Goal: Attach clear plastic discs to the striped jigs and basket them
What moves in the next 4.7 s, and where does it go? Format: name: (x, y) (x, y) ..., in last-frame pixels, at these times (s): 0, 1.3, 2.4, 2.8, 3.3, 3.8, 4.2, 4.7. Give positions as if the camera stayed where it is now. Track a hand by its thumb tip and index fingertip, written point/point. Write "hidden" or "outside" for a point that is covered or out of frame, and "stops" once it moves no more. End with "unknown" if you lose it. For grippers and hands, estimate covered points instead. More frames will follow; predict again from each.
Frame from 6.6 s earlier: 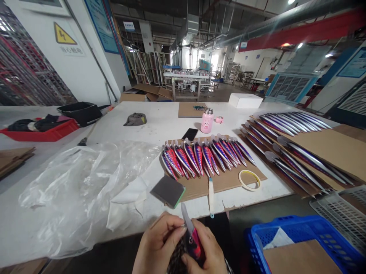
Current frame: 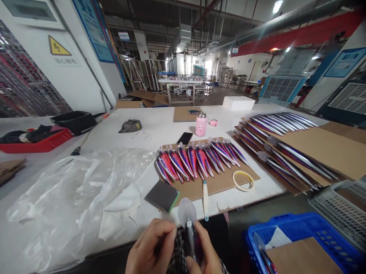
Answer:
pink and purple striped fishing lure: (190, 240) (186, 251) (185, 247) (185, 248) (185, 248) (185, 249) (185, 249) (185, 253)
right hand: (190, 259)/(194, 224) (185, 261)/(183, 236) (194, 266)/(184, 233) (192, 264)/(184, 234) (193, 260)/(184, 235) (192, 266)/(182, 236) (193, 262)/(184, 237) (194, 269)/(181, 240)

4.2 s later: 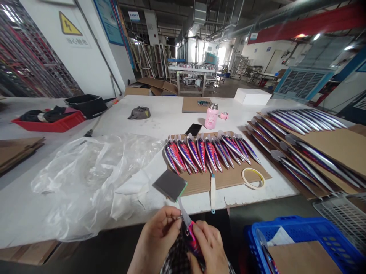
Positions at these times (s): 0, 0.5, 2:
left hand: (181, 219)/(179, 217) (181, 223)/(178, 220) (177, 218)/(177, 226)

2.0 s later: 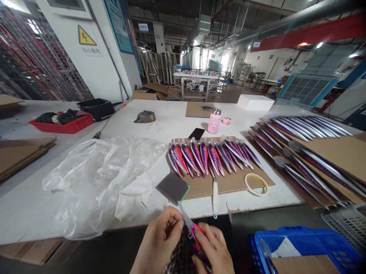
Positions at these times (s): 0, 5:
pink and purple striped fishing lure: (197, 238) (283, 265)
left hand: (180, 220)/(179, 229) (172, 217)/(171, 223)
right hand: (202, 254)/(191, 231) (192, 273)/(182, 251)

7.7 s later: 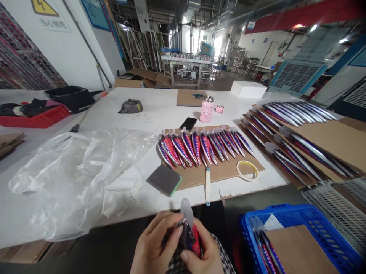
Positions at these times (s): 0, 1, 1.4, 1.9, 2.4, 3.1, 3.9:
right hand: (183, 256)/(187, 218) (186, 252)/(189, 218) stops

